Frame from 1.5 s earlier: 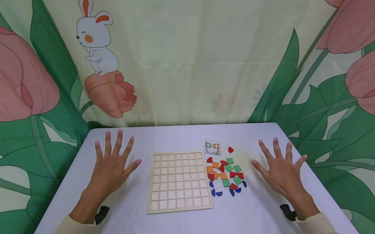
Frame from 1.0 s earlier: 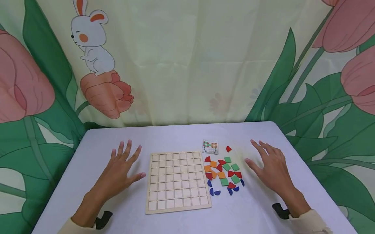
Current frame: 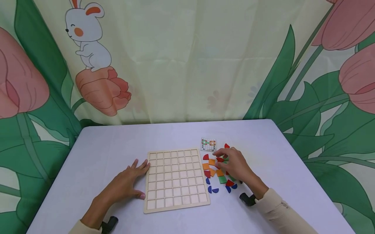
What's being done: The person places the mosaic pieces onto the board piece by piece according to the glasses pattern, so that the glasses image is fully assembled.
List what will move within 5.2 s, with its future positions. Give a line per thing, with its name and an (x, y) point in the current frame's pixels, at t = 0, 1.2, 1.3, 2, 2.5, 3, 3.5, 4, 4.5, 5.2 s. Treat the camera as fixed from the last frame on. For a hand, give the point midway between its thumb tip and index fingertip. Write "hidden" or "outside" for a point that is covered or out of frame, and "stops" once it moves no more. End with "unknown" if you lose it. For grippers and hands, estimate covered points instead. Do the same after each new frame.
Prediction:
orange square tile: (212, 162) (209, 161) (207, 161) (197, 165) stops
red quarter-circle tile: (206, 157) (206, 157) (206, 157) (206, 157) (206, 157) (206, 158) (204, 159) (204, 157) (196, 158) (195, 159)
right hand: (216, 160) (212, 161) (209, 161) (200, 165) (204, 161) (208, 158) (206, 160) (205, 159) (198, 159) (197, 159)

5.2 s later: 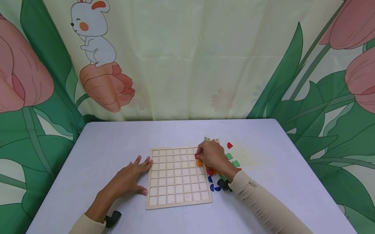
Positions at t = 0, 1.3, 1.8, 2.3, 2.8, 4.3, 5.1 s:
orange square tile: hidden (208, 165) (209, 163) (199, 159) (192, 156) stops
right hand: (199, 156) (210, 167) (211, 163) (201, 156) (194, 155) (207, 162) (210, 175)

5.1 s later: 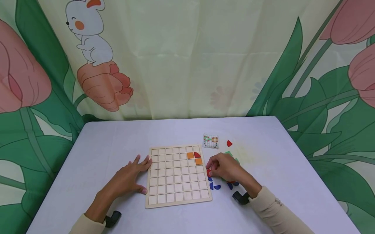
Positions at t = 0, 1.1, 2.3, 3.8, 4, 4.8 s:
red quarter-circle tile: (209, 172) (192, 161) (184, 156) stops
right hand: (210, 173) (195, 162) (185, 155) (209, 157) (211, 161) (214, 172)

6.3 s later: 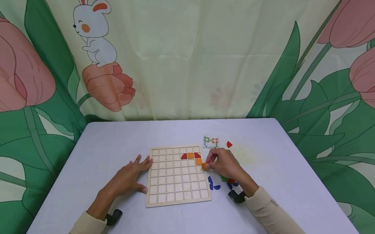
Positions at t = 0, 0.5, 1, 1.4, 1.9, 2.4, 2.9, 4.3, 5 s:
orange square tile: (204, 166) (193, 165) (184, 163) stops
red quarter-circle tile: (223, 157) (223, 157) (223, 157) (223, 157) (223, 157) (223, 156) (223, 156) (215, 159) (199, 167)
right hand: (208, 166) (195, 164) (188, 162) (187, 163) (192, 164) (206, 161) (220, 158) (218, 160) (201, 167)

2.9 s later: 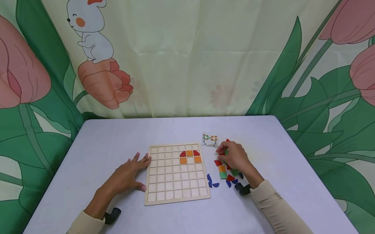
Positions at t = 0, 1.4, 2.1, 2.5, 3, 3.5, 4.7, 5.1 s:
red quarter-circle tile: (222, 153) (214, 157) (197, 165) (192, 166) (184, 167) stops
right hand: (219, 155) (217, 158) (200, 165) (194, 168) (188, 167) (188, 166) (221, 163) (223, 169)

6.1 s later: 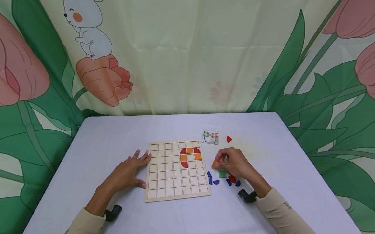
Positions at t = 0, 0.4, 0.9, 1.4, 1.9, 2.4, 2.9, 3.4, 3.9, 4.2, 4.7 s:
orange square tile: (216, 166) (203, 163) (193, 163) stops
red quarter-circle tile: (217, 160) (217, 160) (217, 160) (217, 160) (217, 160) (217, 160) (217, 159) (216, 161) (206, 162) (201, 162) (199, 163)
right hand: (217, 165) (204, 164) (194, 164) (193, 164) (199, 162) (213, 153) (217, 160) (216, 163) (208, 161) (203, 163) (200, 163)

